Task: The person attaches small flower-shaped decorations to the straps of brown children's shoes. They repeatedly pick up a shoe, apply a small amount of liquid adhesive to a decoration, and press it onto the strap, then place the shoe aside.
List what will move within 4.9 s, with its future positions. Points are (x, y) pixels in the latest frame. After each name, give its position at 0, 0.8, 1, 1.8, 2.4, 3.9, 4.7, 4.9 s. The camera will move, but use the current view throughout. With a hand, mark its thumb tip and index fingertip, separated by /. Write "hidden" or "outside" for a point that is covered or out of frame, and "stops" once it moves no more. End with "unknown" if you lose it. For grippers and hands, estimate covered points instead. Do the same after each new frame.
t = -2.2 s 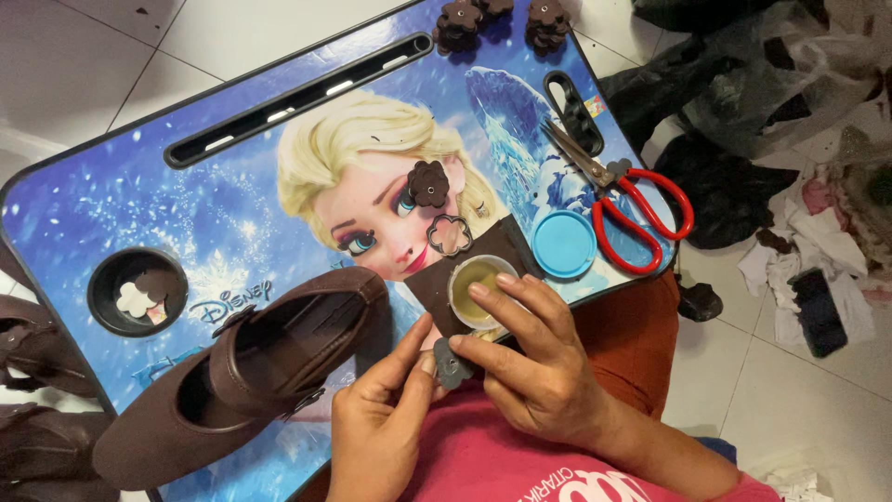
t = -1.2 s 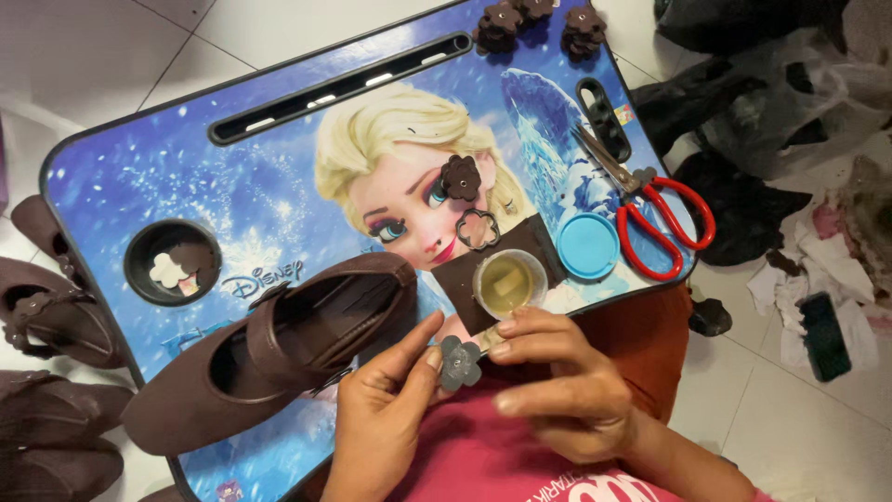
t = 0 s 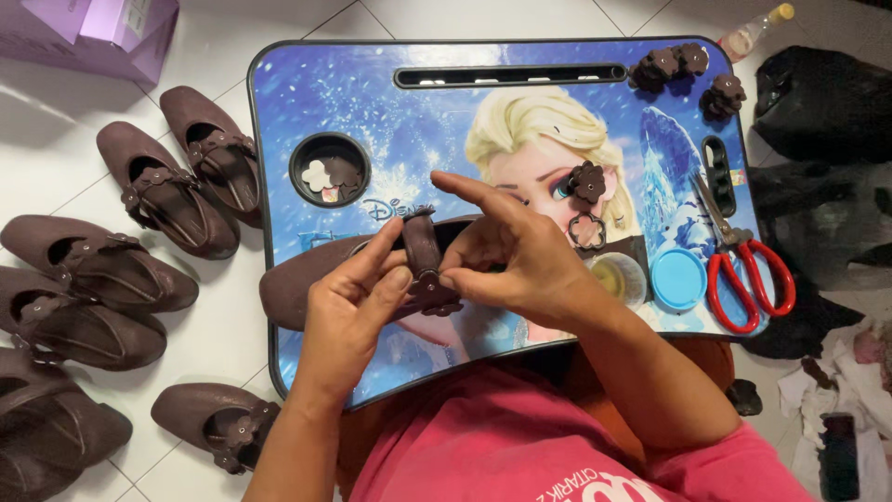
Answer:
brown flower decoration: hidden hidden hidden hidden hidden (657, 184) (531, 309) (537, 312)
left hand: (398, 276)/(395, 223) (414, 270)/(402, 201) (415, 274)/(403, 205) (418, 287)/(401, 224) (426, 300)/(390, 228) (631, 220)/(658, 187) (525, 315)/(519, 285) (529, 316)/(521, 276)
right hand: (451, 284)/(436, 179) (444, 260)/(427, 167) (446, 267)/(429, 174) (439, 292)/(433, 186) (594, 230)/(658, 131) (663, 231)/(698, 163) (594, 333)/(631, 298) (596, 336)/(632, 314)

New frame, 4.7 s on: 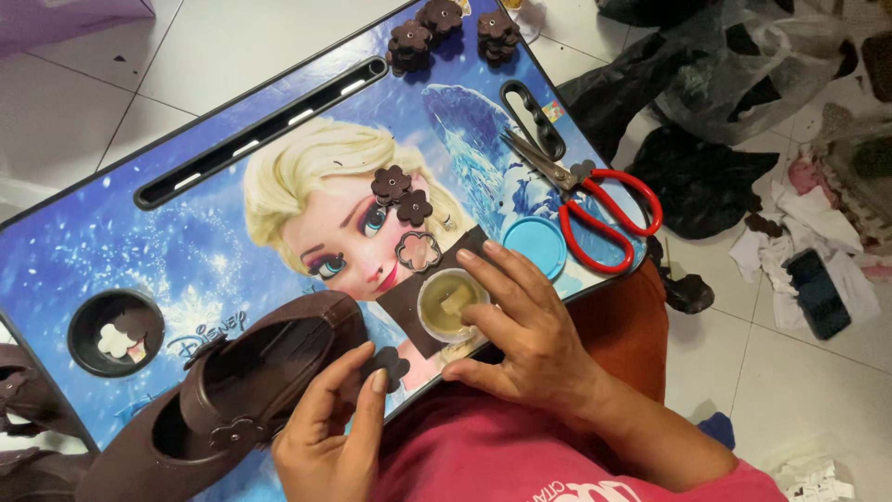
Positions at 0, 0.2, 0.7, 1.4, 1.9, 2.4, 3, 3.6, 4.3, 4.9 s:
brown strap shoe: (223, 407) (223, 407) (223, 407) (223, 407) (223, 407) (223, 407) (223, 407) (222, 425) (243, 447) (251, 442)
brown flower decoration: (234, 432) (234, 432) (234, 432) (234, 432) (234, 432) (234, 432) (234, 432) (262, 446) hidden hidden
brown flower decoration: (385, 368) (394, 366) (420, 367) (411, 369) (392, 387) (354, 431) (260, 410) (267, 407) (300, 451) (306, 448)
left hand: (379, 379)/(362, 350) (386, 376)/(364, 337) (401, 387)/(378, 325) (386, 395)/(348, 325) (369, 407)/(332, 338) (322, 452)/(296, 375) (214, 456)/(211, 420) (251, 421)/(221, 363) (261, 464)/(243, 398) (313, 464)/(256, 399)
right hand: (441, 373)/(469, 315) (444, 376)/(479, 329) (461, 391)/(423, 369) (448, 405)/(409, 388) (428, 414)/(390, 401) (382, 381)/(347, 376) (296, 414)/(253, 330) (255, 395)/(196, 305) (326, 438)/(306, 338) (327, 441)/(309, 344)

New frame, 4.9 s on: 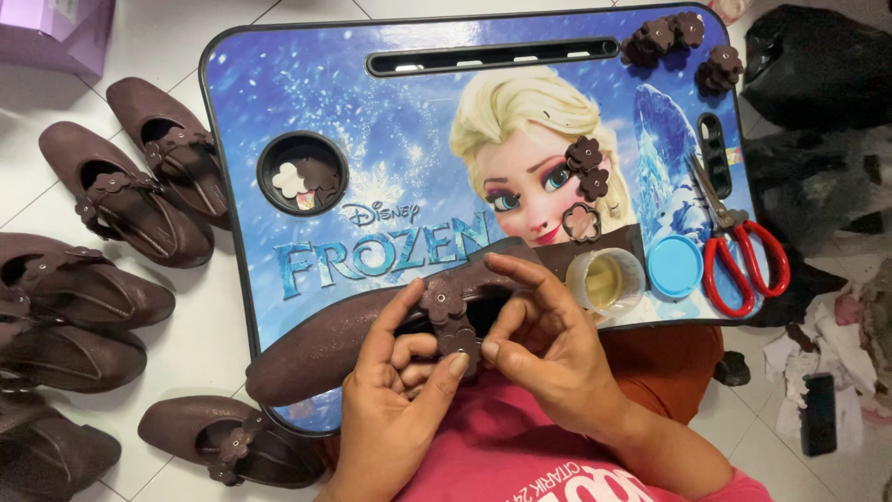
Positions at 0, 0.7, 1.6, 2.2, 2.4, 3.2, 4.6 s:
brown strap shoe: (404, 323) (408, 322) (384, 293) (385, 284) (381, 294) (414, 293) (420, 290)
brown flower decoration: (459, 349) (451, 348) (432, 324) (425, 320) (428, 292) (434, 329) (436, 324)
left hand: (459, 366)/(415, 288) (453, 356)/(415, 287) (436, 345)/(375, 252) (431, 332)/(392, 233) (402, 310)/(369, 181) (423, 365)/(398, 343) (454, 357)/(413, 327)
right hand: (490, 349)/(494, 259) (479, 359)/(485, 271) (448, 286)/(427, 247) (445, 294)/(454, 232) (510, 317)/(597, 196) (454, 330)/(485, 223) (453, 316)/(452, 203)

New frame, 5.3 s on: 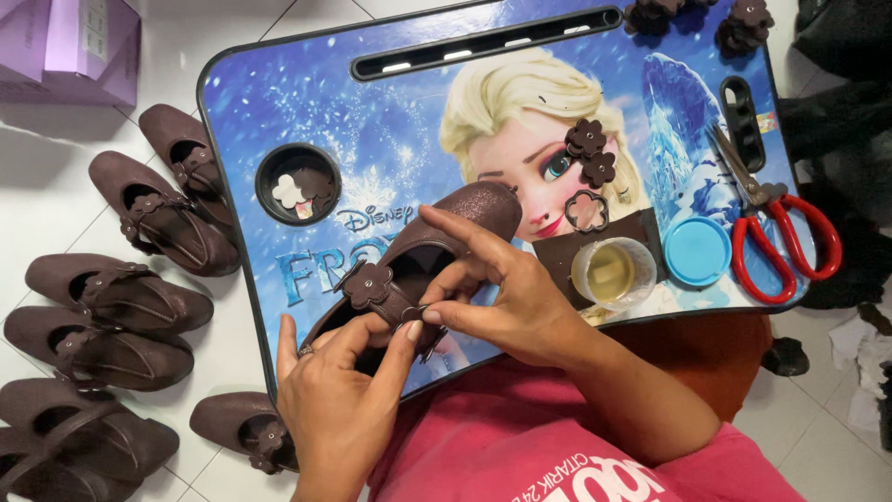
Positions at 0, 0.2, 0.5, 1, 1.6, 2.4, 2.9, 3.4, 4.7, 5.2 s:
brown strap shoe: (408, 290) (408, 288) (409, 286) (410, 290) (405, 305) (408, 305) (363, 271) (371, 274) (362, 278) (362, 280)
brown flower decoration: (368, 284) (363, 281) (369, 284) (373, 286) (381, 308) (391, 304) (398, 302) (394, 272) (404, 310) (399, 297)
brown flower decoration: (421, 317) (416, 313) (417, 312) (423, 321) (427, 344) (427, 344) (388, 238) (360, 225) (372, 237) (377, 240)
left hand: (414, 328)/(393, 339) (405, 322)/(386, 331) (408, 326)/(391, 335) (400, 334)/(380, 331) (326, 281)/(329, 259) (443, 303)/(404, 310) (371, 286)/(404, 267) (396, 280)/(404, 265) (366, 266)/(394, 266) (382, 294)/(395, 265)
right hand: (436, 316)/(427, 209) (437, 313)/(426, 205) (433, 331)/(419, 212) (431, 344)/(417, 208) (424, 360)/(396, 221) (521, 333)/(604, 201) (562, 282)/(679, 195) (468, 301)/(516, 213) (427, 308)/(468, 170) (423, 295)/(465, 171)

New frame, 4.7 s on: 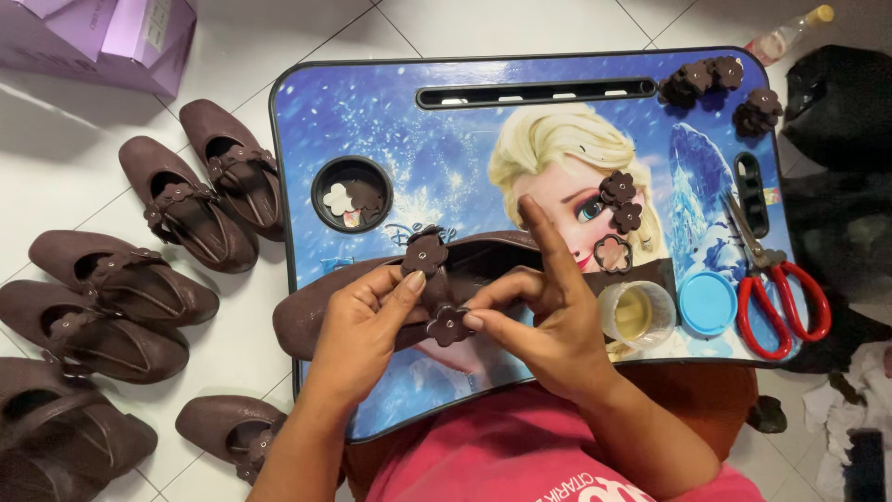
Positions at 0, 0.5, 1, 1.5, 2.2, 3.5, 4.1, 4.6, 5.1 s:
brown strap shoe: (411, 290) (410, 292) (407, 291) (408, 291) (408, 290) (413, 294) (439, 311) (435, 310) (432, 307)
brown flower decoration: (447, 325) (443, 312) (440, 300) (439, 300) (441, 297) (450, 297) (439, 327) (420, 322) hidden
brown flower decoration: (425, 252) (429, 256) (427, 251) (423, 254) (421, 257) (430, 252) (484, 306) (467, 316) hidden
left hand: (413, 279)/(435, 283) (426, 307)/(437, 281) (435, 311)/(436, 273) (441, 313)/(437, 279) (437, 300)/(436, 279) (443, 308)/(442, 273) (432, 353)/(448, 299) (434, 349)/(414, 306) (424, 307)/(431, 292)
right hand: (473, 325)/(529, 202) (468, 312)/(522, 203) (466, 308)/(518, 201) (463, 301)/(512, 194) (462, 304)/(507, 196) (460, 339)/(477, 246) (537, 427)/(753, 378) (461, 339)/(527, 311) (453, 299)/(456, 275)

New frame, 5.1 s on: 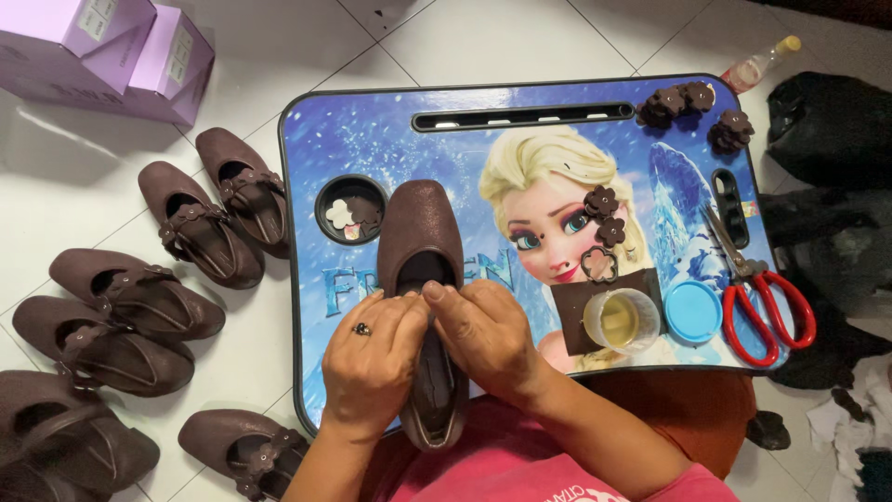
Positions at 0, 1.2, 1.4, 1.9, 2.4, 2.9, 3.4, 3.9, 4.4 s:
brown strap shoe: (424, 310) (422, 308) (423, 308) (421, 306) (421, 300) (432, 307) outside outside outside
brown flower decoration: hidden (408, 318) (413, 316) (416, 309) (419, 304) (421, 298) outside outside outside
brown flower decoration: hidden (455, 310) (454, 307) (445, 309) (450, 304) (455, 299) outside outside outside
left hand: (416, 310)/(422, 296) (431, 349)/(371, 285) (434, 335)/(397, 278) (423, 331)/(414, 297) (420, 308)/(420, 298) (427, 389)/(354, 348) outside outside outside
right hand: (444, 304)/(443, 275) (459, 347)/(537, 243) (449, 315)/(516, 217) (456, 321)/(507, 242) (456, 297)/(467, 262) (475, 348)/(560, 329) (498, 352)/(577, 310) (488, 347)/(559, 321) (486, 344)/(537, 321)

